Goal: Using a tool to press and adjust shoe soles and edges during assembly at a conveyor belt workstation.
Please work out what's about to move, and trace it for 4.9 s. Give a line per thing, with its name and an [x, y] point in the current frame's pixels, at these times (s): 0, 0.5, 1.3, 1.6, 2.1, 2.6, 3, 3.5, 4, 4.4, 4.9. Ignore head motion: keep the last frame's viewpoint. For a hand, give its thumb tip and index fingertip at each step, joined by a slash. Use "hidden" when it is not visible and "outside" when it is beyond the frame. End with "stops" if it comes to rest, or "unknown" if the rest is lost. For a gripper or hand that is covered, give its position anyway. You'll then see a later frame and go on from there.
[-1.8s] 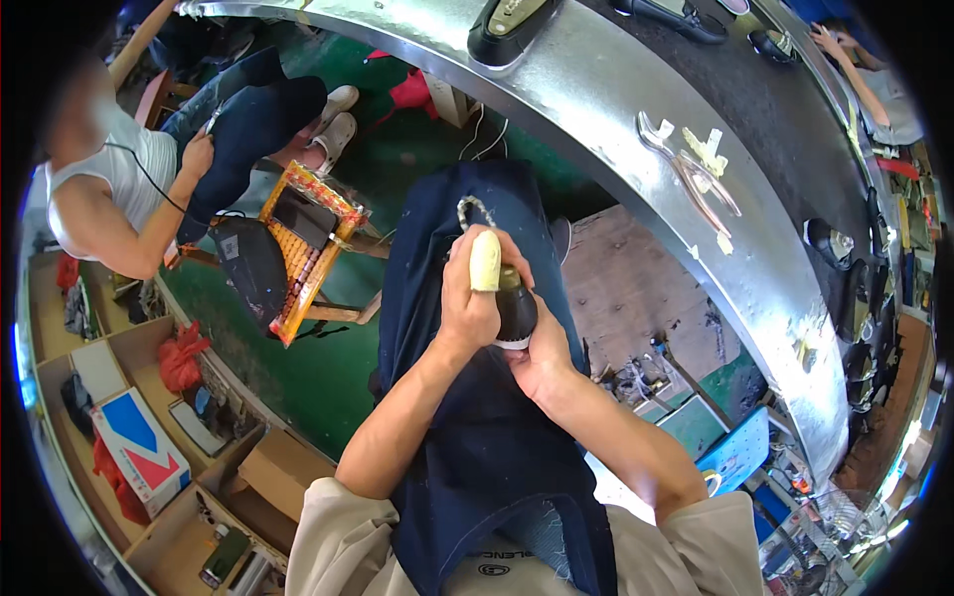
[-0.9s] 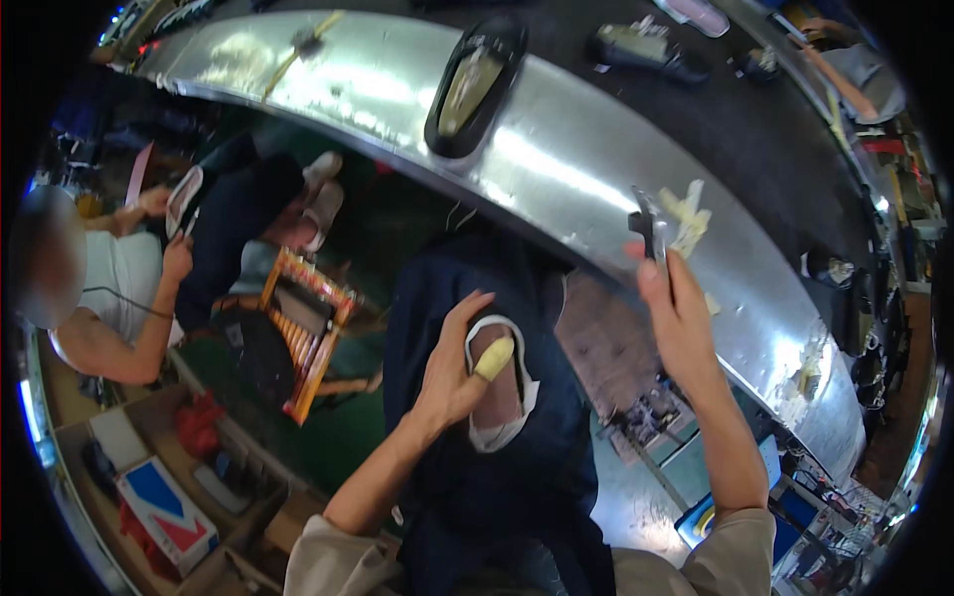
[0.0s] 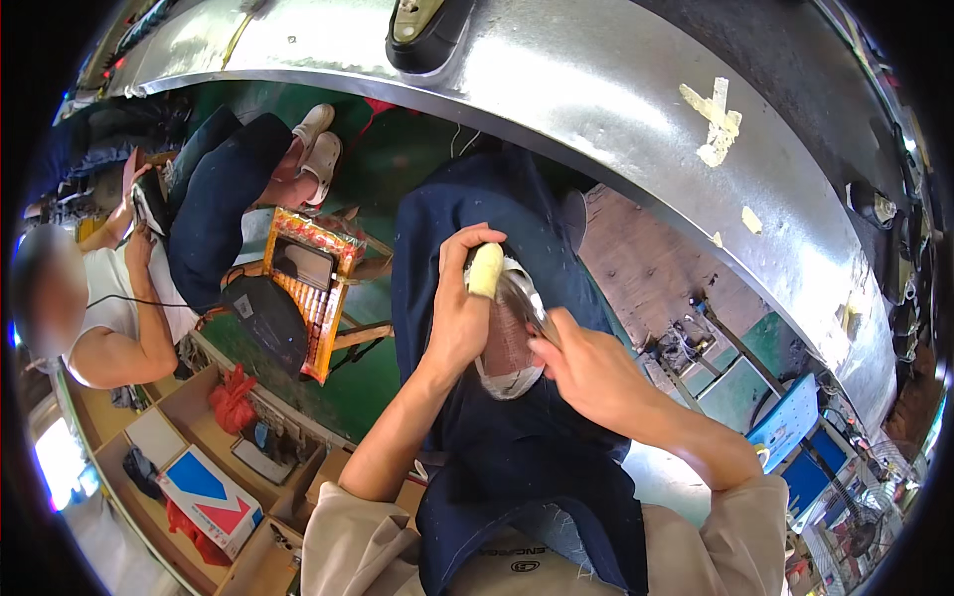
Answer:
metal lasting pliers: [537, 317] [542, 302] [521, 374] [510, 364] [536, 366] [535, 328] [536, 310] [499, 273] [590, 296] [517, 319] [532, 325]
black loafer on a last: [507, 328] [508, 321] [513, 310] [496, 298] [501, 297] [511, 299] [516, 310] [498, 309] [514, 306] [509, 300] [521, 307]
left hand: [486, 268]/[498, 240] [483, 260]/[484, 224] [472, 333]/[487, 311] [468, 316]/[502, 309] [514, 316]/[521, 311] [513, 353]/[469, 314] [499, 323]/[470, 272] [497, 298]/[457, 238] [469, 318]/[447, 264] [469, 290]/[476, 252] [482, 303]/[477, 261]
right hand: [538, 341]/[555, 332] [556, 325]/[570, 316] [535, 392]/[561, 382] [506, 381]/[528, 368] [540, 396]/[568, 381] [546, 349]/[567, 333] [545, 334]/[571, 328] [515, 295]/[527, 276] [566, 306]/[556, 297] [529, 342]/[536, 330] [550, 345]/[567, 336]

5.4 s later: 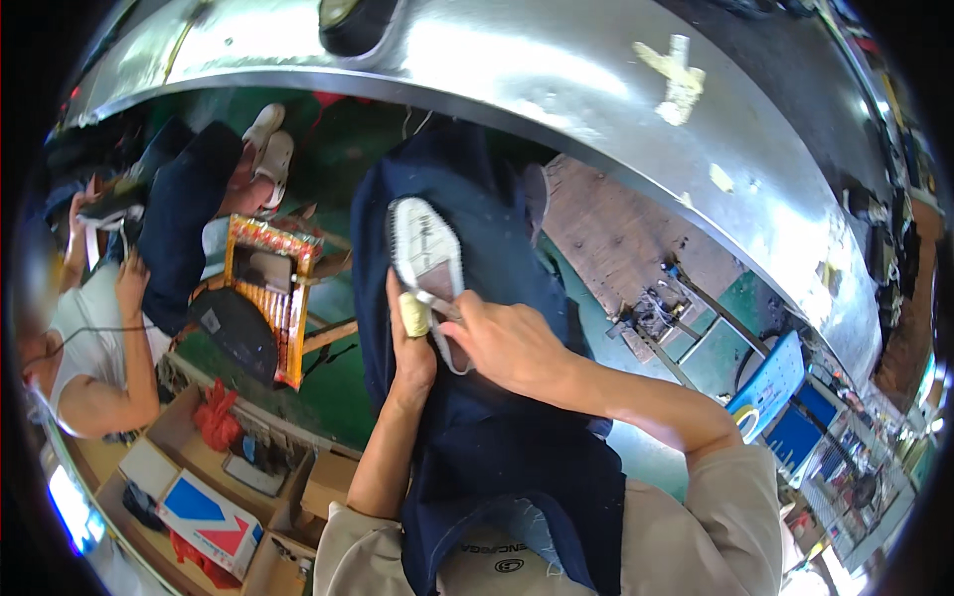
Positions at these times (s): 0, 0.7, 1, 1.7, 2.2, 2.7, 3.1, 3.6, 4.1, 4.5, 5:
metal lasting pliers: [444, 308] [468, 349] [495, 340] [480, 292] [455, 268] [621, 332] [729, 18] [526, 223] [526, 281] [551, 253] [476, 210]
black loafer on a last: [428, 280] [429, 298] [425, 300] [443, 296] [436, 306] [481, 228] outside outside stops
black loafer on a last: [358, 21] [358, 21] [358, 21] [358, 21] [358, 21] [358, 21] outside [458, 248] [467, 273] [434, 308] [451, 296]
left hand: [418, 297]/[397, 262] [428, 296]/[402, 257] [452, 325]/[389, 267] [420, 282]/[426, 251] [485, 289]/[438, 243] [345, 162]/[418, 123] [413, 40]/[336, 20] [485, 324]/[424, 288] [435, 237]/[439, 228] [338, 238]/[376, 200] [416, 263]/[416, 212]
right hand: [445, 330]/[473, 319] [508, 342]/[513, 332] [511, 365]/[531, 339] [481, 313]/[497, 315] [472, 281]/[490, 263] [619, 276]/[524, 253] outside/[714, 8] [508, 261]/[528, 242] [494, 338]/[509, 317] [531, 255]/[525, 243] [476, 235]/[478, 210]

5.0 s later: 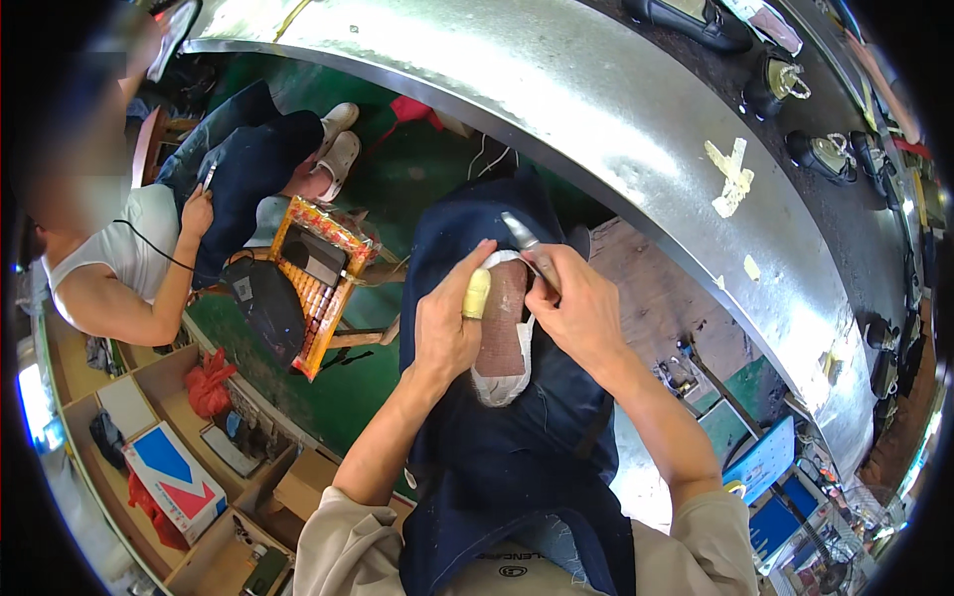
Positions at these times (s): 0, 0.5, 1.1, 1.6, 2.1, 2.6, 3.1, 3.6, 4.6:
metal lasting pliers: [537, 256] [558, 267] [551, 337] [520, 322] [529, 278] [523, 362] [512, 358] [534, 362] [529, 292]
black loafer on a last: [501, 328] [495, 332] [497, 336] [488, 336] [498, 328] [525, 320] [499, 314] [513, 308] [514, 321]
left hand: [471, 291]/[483, 245] [490, 294]/[479, 258] [494, 306]/[484, 268] [475, 282]/[491, 258] [492, 299]/[478, 252] [500, 310]/[490, 255] [467, 310]/[507, 318] [491, 350]/[478, 323] [504, 313]/[476, 258]
right hand: [532, 279]/[539, 256] [535, 293]/[535, 283] [533, 341]/[537, 350] [513, 346]/[531, 337] [526, 303]/[546, 305] [563, 376]/[559, 363] [511, 374]/[531, 369] [542, 380]/[567, 374] [533, 314]/[555, 307]

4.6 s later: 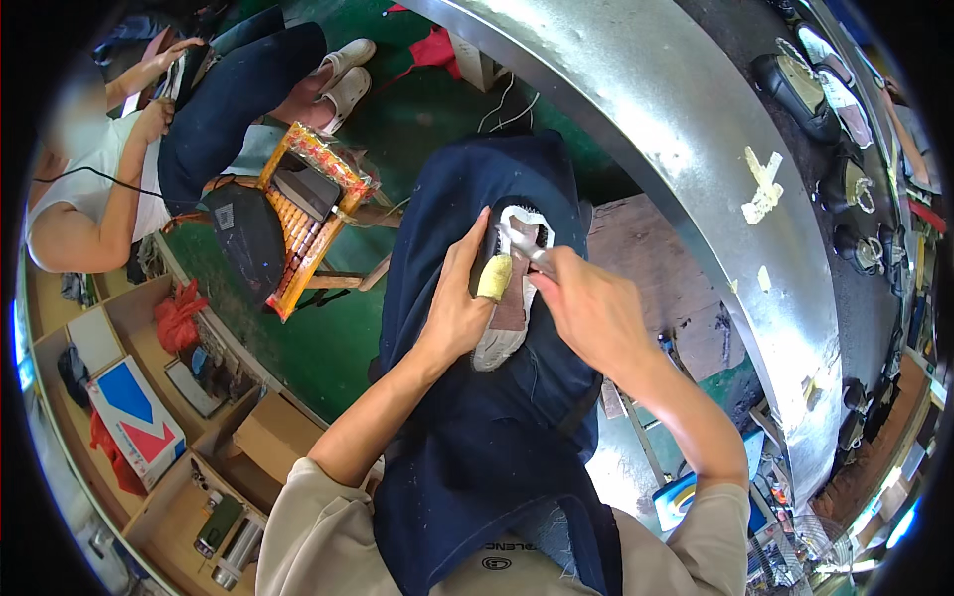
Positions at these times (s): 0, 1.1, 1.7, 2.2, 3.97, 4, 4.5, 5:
metal lasting pliers: [537, 258] [582, 286] [450, 389] [461, 341] [507, 313] [506, 312] [508, 343] [504, 330]
black loafer on a last: [510, 286] [478, 288] [505, 282] [513, 268] [495, 285] [492, 284] [489, 285] [507, 292]
left hand: [503, 275]/[483, 214] [447, 195]/[468, 207] [466, 254]/[483, 229] [474, 255]/[487, 224] [467, 281]/[476, 249] [468, 281]/[469, 249] [484, 283]/[476, 251] [519, 359]/[458, 251]
right hand: [538, 281]/[560, 279] [566, 299]/[556, 296] [483, 402]/[485, 376] [481, 372]/[479, 354] [514, 332]/[534, 327] [507, 332]/[526, 328] [513, 373]/[539, 359] [521, 351]/[546, 338]

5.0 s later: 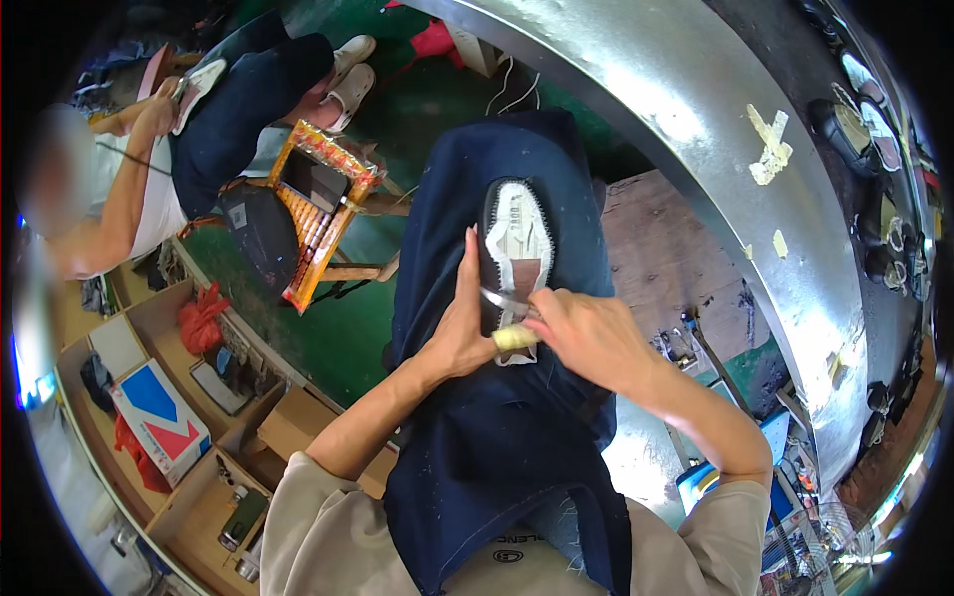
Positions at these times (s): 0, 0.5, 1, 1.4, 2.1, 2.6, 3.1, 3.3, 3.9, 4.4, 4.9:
metal lasting pliers: [514, 305] [539, 348] [544, 281] [582, 257] [693, 212] [754, 193] stops
black loafer on a last: [516, 268] [515, 265] [523, 271] [516, 264] [518, 261] [497, 260] [533, 273] [524, 251] [741, 26] [778, 10] [778, 10]
black loafer on a last: hidden hidden hidden hidden hidden hidden hidden hidden hidden [842, 78] outside
left hand: [532, 335]/[464, 230] [510, 299]/[467, 223] [488, 256]/[493, 229] [533, 262]/[494, 221] [463, 224]/[498, 221] [442, 232]/[499, 224] [499, 221]/[531, 231] [493, 212]/[536, 221] [581, 74]/[576, 17] [587, 79]/[597, 47] [596, 83]/outside
right hand: [533, 326]/[558, 311] [554, 365]/[574, 366] [537, 300]/[559, 311] [567, 282]/[571, 294] [680, 233]/[675, 238] [588, 240]/[607, 188] [572, 187]/[564, 181] [612, 212]/[592, 202] [745, 35]/[752, 39] [832, 86]/[829, 61] [783, 14]/[771, 25]

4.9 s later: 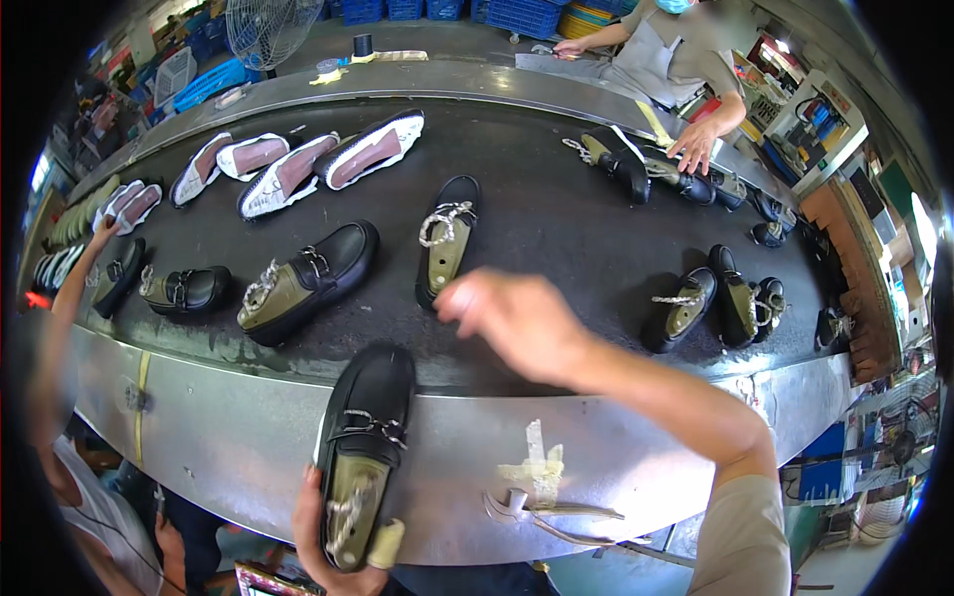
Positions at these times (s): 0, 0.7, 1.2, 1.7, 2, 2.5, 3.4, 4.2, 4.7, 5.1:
metal lasting pliers: [549, 517] [549, 517] [549, 517] [549, 517] [525, 472] [476, 590] outside [532, 519] stops
black loafer on a last: [362, 451] [300, 462] [304, 453] stops
black loafer on a last: [614, 161] [572, 167] outside outside outside outside outside outside outside outside
left hand: [383, 538]/[292, 495] [350, 511]/[282, 505] outside/[397, 584] outside/[428, 595] outside/[419, 588] [399, 591]/[372, 564] outside outside outside [372, 565]/[398, 565]
right hand: [466, 278]/[472, 277] [614, 189]/[609, 203] [350, 566]/[336, 563] outside [547, 470]/[547, 446] [478, 592]/[465, 579] outside/[490, 589] [453, 592]/outside outside outside

